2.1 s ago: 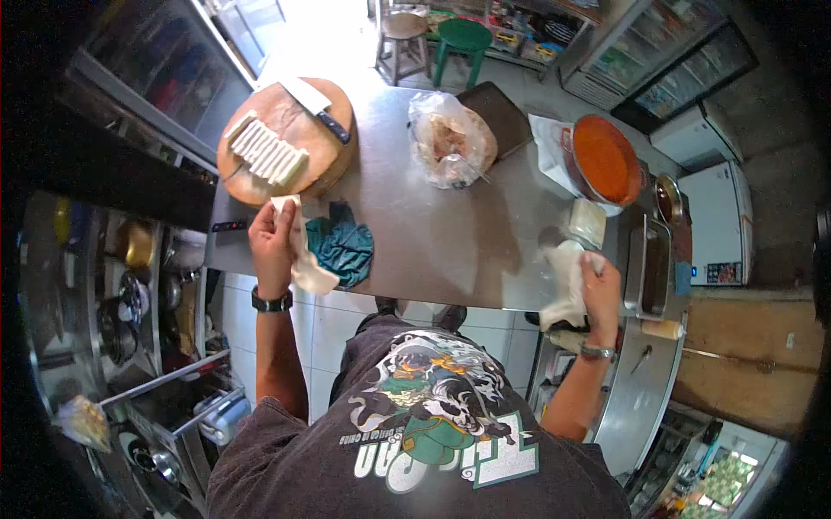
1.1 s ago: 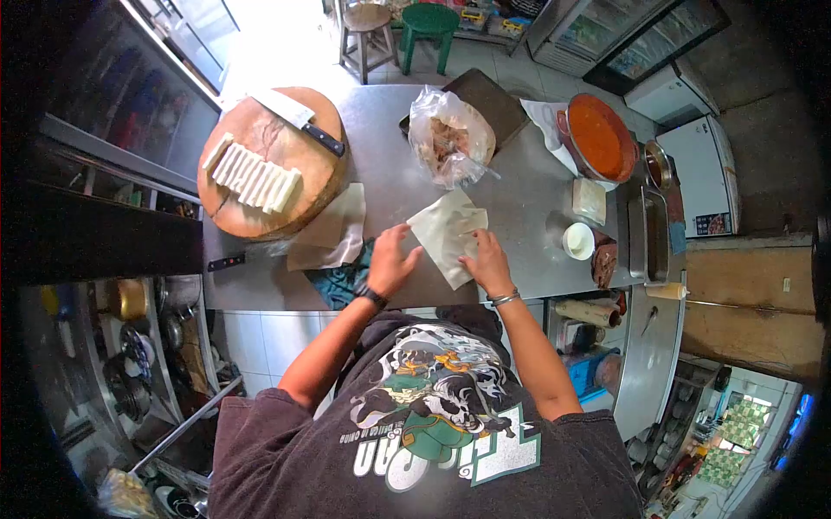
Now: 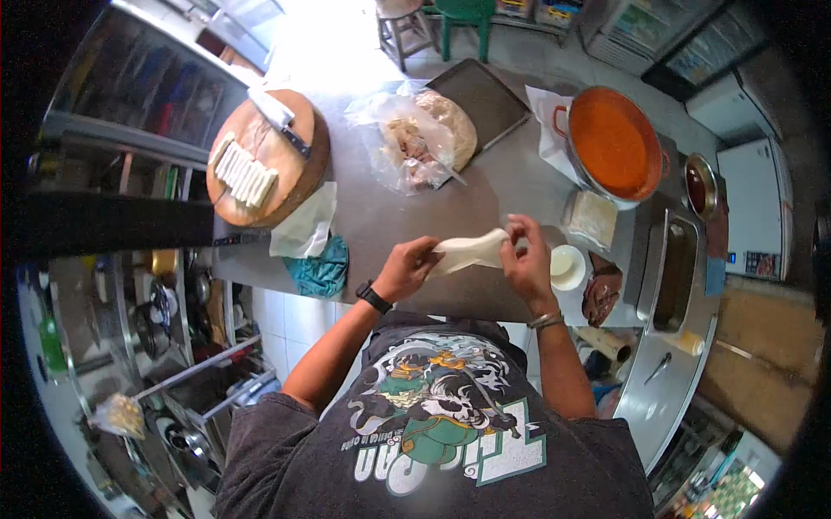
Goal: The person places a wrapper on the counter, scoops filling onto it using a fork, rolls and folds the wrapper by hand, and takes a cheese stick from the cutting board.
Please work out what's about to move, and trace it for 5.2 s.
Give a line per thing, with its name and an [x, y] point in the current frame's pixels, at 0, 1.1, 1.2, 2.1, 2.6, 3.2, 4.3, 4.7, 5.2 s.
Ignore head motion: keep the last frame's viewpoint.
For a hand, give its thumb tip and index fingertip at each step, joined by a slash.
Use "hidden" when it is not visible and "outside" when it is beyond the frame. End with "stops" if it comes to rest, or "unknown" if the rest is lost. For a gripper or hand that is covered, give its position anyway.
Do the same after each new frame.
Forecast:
pale square spring roll wrapper: [469, 252] [448, 262] [444, 263] [431, 257] [435, 261] [431, 266] [421, 255] stops
metal fork: [451, 171] [451, 171] [451, 171] [451, 171] [451, 171] [451, 171] [451, 171] [451, 171] [419, 146]
left hand: [439, 251]/[438, 248] [413, 269]/[409, 273] [415, 268]/[410, 273] [398, 260]/[395, 266] [394, 261]/[394, 267] [391, 271]/[388, 273] [376, 249]/[380, 245] [405, 279]/[419, 254] [415, 297]/[415, 259]
right hand: [507, 243]/[511, 217] [484, 249]/[512, 234] [480, 251]/[508, 236] [461, 268]/[502, 258] [474, 280]/[496, 270] [467, 286]/[482, 270] [474, 258]/[480, 244] [429, 248]/[434, 222] [413, 143]/[424, 136]

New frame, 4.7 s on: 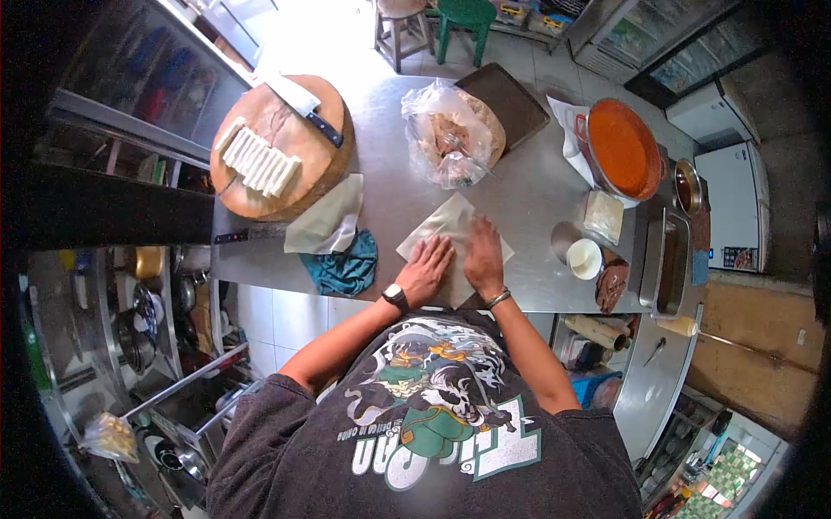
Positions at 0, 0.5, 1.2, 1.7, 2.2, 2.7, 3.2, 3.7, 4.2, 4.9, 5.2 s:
metal fork: [482, 169] [466, 141] [473, 138] [491, 148] [492, 249] [491, 246] [528, 246] [518, 260] [474, 261] [484, 254] [503, 249]
left hand: [439, 274]/[454, 248] [451, 290]/[450, 253] [447, 284]/[444, 252] unknown
right hand: [464, 242]/[470, 217] [459, 138]/[468, 132] [470, 135]/[470, 137] [516, 149]/[510, 150] [514, 243]/[507, 245] [509, 240]/[504, 242] [553, 244]/[552, 246] [531, 275]/[528, 267] [485, 268]/[485, 265] [505, 259]/[497, 256] [523, 255]/[515, 250]

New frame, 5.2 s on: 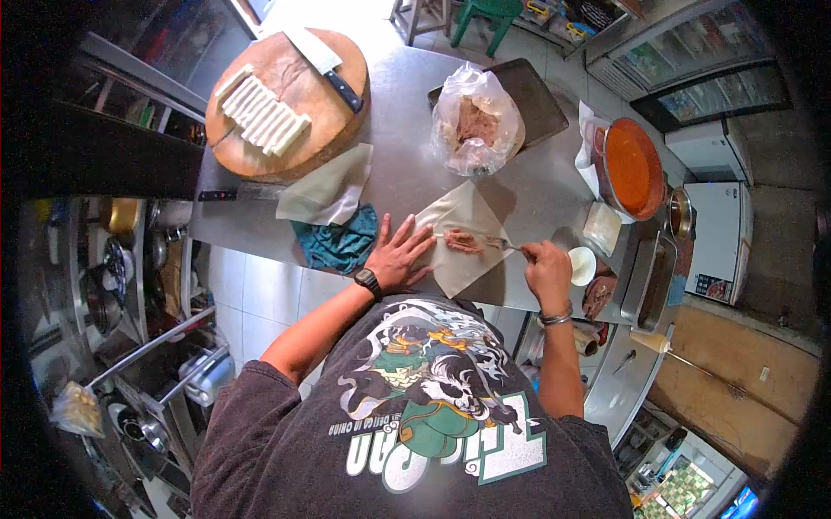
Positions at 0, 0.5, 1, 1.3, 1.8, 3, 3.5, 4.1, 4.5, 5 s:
metal fork: [513, 247] [508, 245] [498, 260] [482, 260] [503, 264] [502, 248] [490, 285] [481, 285] [470, 278] [466, 283]
right hand: [531, 255]/[523, 249] [526, 255]/[518, 248] [511, 265]/[505, 259] [490, 266]/[485, 261] [520, 270]/[513, 267] [516, 254]/[511, 250] [495, 295]/[495, 292] [489, 297]/[490, 293] [474, 289]/[476, 287] [469, 297]/[471, 296]

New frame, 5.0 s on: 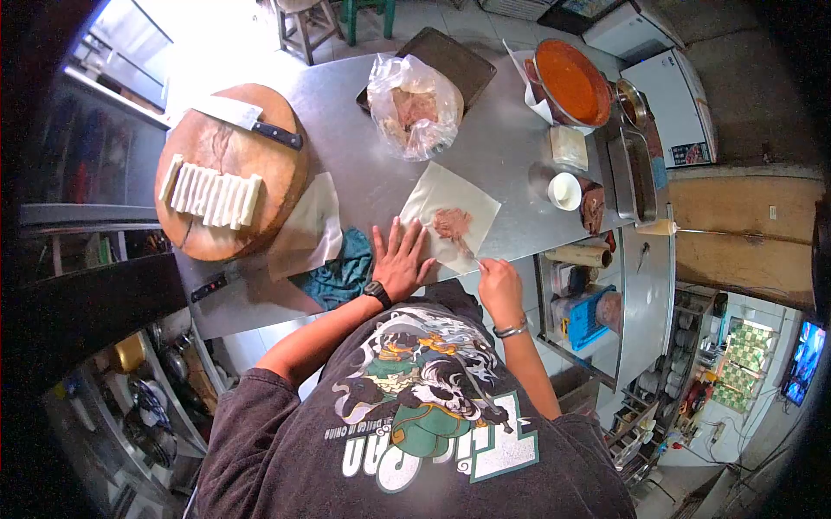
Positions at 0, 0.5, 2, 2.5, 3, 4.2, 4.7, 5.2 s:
metal fork: [473, 256] [469, 258] [423, 119] [423, 119] [423, 119] [423, 119] [423, 119] hidden
left hand: [431, 260]/[422, 229] [431, 262]/[422, 230] [441, 276]/[429, 260] [439, 268]/[433, 251] [435, 269]/[432, 251] [444, 242]/[437, 220] [442, 222]/[432, 203] [440, 218]/[433, 197]
right hand: [482, 267]/[483, 265] [477, 268]/[477, 264] [507, 200]/[504, 191] [489, 209]/[499, 201] [480, 209]/[487, 207] [472, 219]/[472, 208] [475, 230]/[478, 222] [453, 217]/[458, 185]

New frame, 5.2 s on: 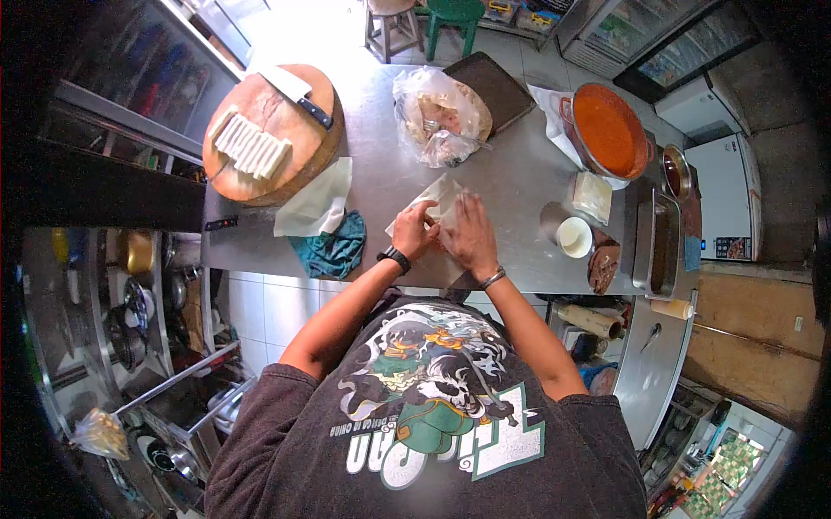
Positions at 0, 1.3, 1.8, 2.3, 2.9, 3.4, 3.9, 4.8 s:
left hand: [435, 225]/[435, 204] [416, 228]/[412, 215] [397, 237]/[384, 237] [442, 236]/[438, 232] [435, 237]/[436, 211] [436, 235]/[430, 207] [437, 236]/[433, 208] [432, 222]/[428, 195]
right hand: [447, 228]/[460, 198] [426, 253]/[443, 214] [430, 236]/[447, 208] [445, 225]/[455, 215] [446, 232]/[456, 220] [460, 225]/[462, 224] [464, 224]/[467, 224] [428, 256]/[439, 215]

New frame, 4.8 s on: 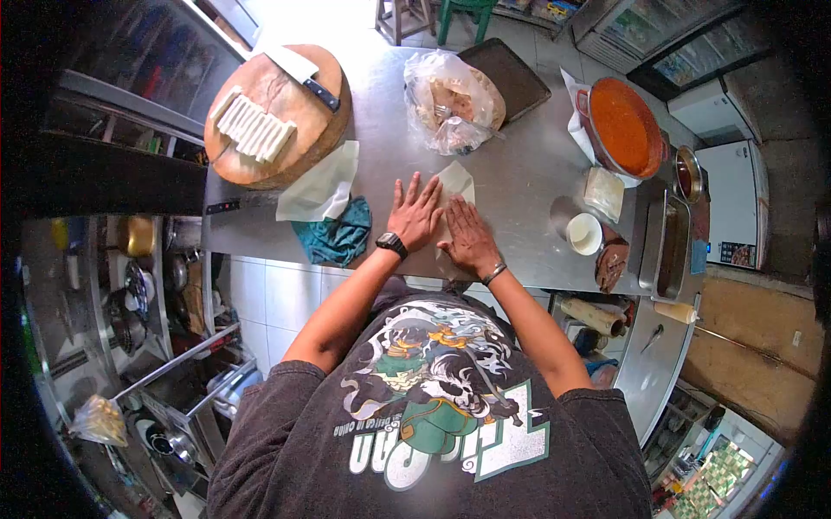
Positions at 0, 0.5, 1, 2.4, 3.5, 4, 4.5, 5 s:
pale square spring roll wrapper: [451, 211] [449, 217] [447, 214] [455, 219] [453, 202] [454, 192] [453, 194] [454, 202]
right hand: [434, 246]/[448, 204] [438, 225]/[459, 189] [438, 215]/[462, 183] [479, 261]/[466, 249] [465, 222]/[473, 213] [441, 240]/[445, 206] [436, 246]/[445, 208] unknown

